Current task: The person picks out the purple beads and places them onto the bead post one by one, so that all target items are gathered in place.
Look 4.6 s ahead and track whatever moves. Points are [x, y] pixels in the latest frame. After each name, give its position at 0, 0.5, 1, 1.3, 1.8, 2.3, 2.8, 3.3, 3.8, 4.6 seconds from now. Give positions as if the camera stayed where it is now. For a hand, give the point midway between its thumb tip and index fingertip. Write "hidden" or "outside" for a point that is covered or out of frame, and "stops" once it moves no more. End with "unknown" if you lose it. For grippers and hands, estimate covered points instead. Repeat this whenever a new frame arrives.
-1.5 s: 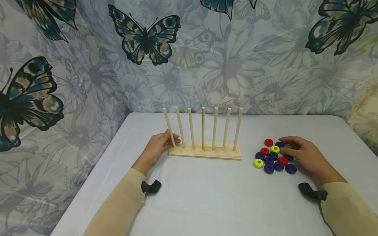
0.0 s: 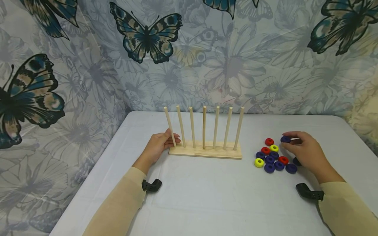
purple bead: [285, 140] [284, 136] [278, 132] [271, 133] [258, 129] [251, 116] [248, 108] [245, 105] [244, 106] [235, 147]
right hand: [290, 139] [287, 135] [282, 132] [274, 133] [261, 130] [254, 116] [250, 110] [248, 106] [246, 106] [245, 108]

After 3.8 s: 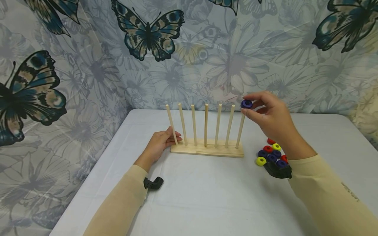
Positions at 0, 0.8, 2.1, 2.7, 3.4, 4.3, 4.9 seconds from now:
purple bead: [246, 104] [237, 146] stops
right hand: [249, 104] [248, 106] [261, 111] [279, 110] [297, 121] [314, 138] [303, 150]

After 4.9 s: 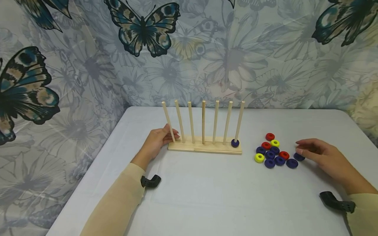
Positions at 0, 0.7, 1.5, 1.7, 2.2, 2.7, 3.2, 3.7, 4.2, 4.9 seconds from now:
purple bead: [299, 156] [300, 155] [301, 153] [301, 152] [300, 149] [300, 146] [300, 142] [295, 138] [287, 132] [267, 123]
right hand: [302, 146] [300, 151] [302, 152] [302, 151] [302, 148] [303, 145] [302, 140] [297, 137] [291, 132] [271, 124]

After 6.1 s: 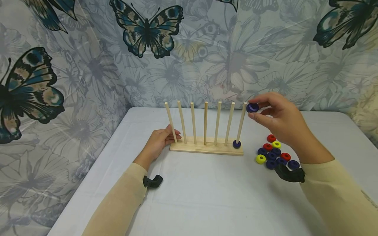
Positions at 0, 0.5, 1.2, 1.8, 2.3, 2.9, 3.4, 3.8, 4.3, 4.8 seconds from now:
purple bead: [252, 108] [249, 104] [247, 103] [245, 106] [237, 140] stops
right hand: [256, 109] [252, 105] [250, 103] [249, 106] [253, 106] [263, 104] [278, 102] [286, 108] [303, 117] [307, 131]

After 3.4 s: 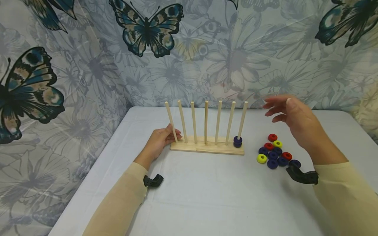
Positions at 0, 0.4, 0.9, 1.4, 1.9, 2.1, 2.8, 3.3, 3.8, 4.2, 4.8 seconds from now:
purple bead: [295, 163] [295, 163] [295, 163] [295, 163] [295, 163] [295, 163] [296, 162] [296, 161] [297, 158] [297, 157] [296, 154]
right hand: [279, 101] [287, 107] [304, 116] [308, 130] [305, 141] [302, 146] [296, 158] [297, 159] [298, 156] stops

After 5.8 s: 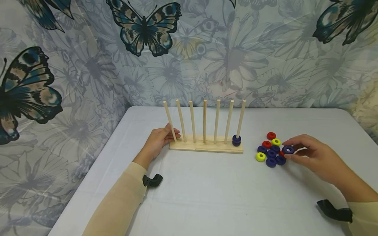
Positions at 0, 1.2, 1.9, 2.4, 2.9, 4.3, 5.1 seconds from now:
purple bead: [288, 149] [274, 133] [257, 109] [248, 100] [246, 100] [238, 134] [238, 134]
right hand: [292, 151] [276, 136] [260, 112] [251, 102] [249, 101] [249, 103] [257, 105]

